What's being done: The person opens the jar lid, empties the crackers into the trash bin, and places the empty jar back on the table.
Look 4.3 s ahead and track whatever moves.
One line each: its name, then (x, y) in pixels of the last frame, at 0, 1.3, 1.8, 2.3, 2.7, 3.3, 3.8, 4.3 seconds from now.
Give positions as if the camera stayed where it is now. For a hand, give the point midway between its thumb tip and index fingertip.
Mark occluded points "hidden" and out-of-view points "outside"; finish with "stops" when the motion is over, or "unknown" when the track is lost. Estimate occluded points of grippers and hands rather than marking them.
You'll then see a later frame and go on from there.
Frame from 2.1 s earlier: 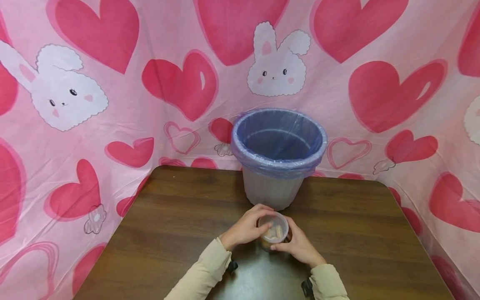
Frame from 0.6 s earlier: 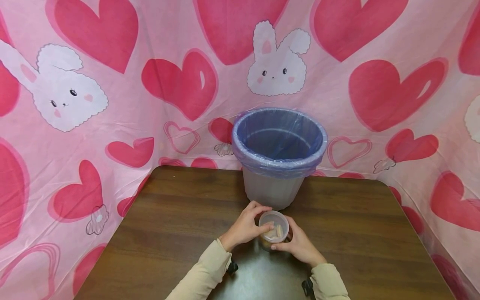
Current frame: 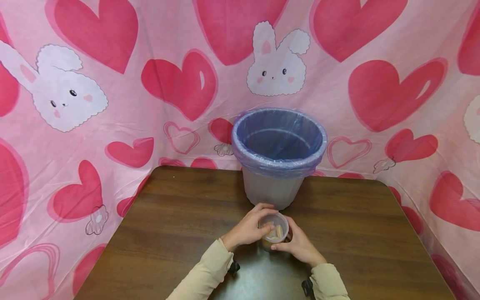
left hand: (277, 222) (273, 221) (271, 220) (275, 221) (279, 226) (280, 233) (277, 232) (272, 230)

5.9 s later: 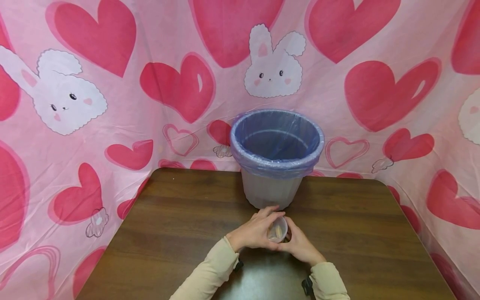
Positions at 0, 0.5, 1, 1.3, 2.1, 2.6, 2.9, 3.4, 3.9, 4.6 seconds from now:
left hand: (283, 233) (280, 234) (277, 233) (277, 233) (277, 232) (278, 231) (277, 230) (276, 230) (275, 230) (272, 231)

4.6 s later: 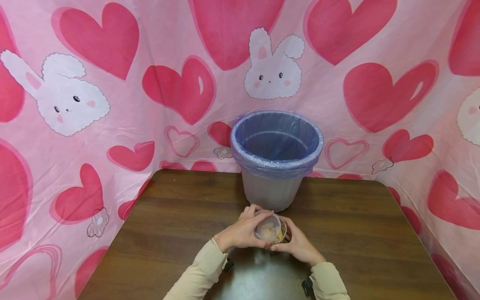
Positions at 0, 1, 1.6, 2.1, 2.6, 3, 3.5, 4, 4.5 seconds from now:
round translucent plastic jar lid: (267, 227) (261, 227) (259, 227) (255, 227) (250, 226) (246, 225) (240, 221) (238, 223) (234, 223)
left hand: (272, 231) (266, 231) (263, 232) (260, 232) (256, 230) (251, 227) (244, 223) (246, 226) (241, 224)

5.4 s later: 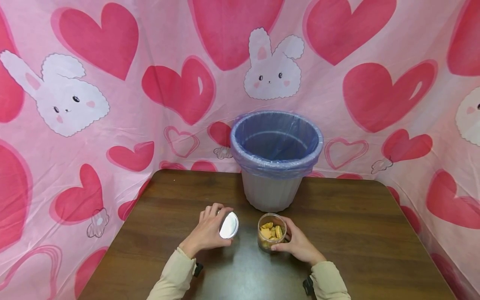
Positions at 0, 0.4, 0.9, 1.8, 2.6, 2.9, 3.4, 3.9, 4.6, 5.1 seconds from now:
round translucent plastic jar lid: (227, 225) (223, 224) (216, 224) (208, 224) (205, 225) (204, 227) (204, 229) (203, 232) stops
left hand: (232, 228) (229, 226) (222, 227) (214, 226) (210, 226) (210, 228) (210, 230) (208, 234) stops

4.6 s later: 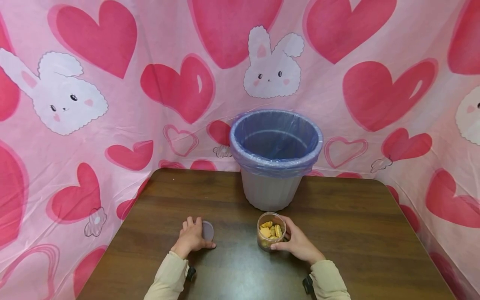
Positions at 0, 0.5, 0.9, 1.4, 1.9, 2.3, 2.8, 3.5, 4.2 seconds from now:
left hand: (207, 235) (207, 235) (207, 236) (208, 236) (209, 233) (207, 226) (205, 210) (211, 187) (222, 168)

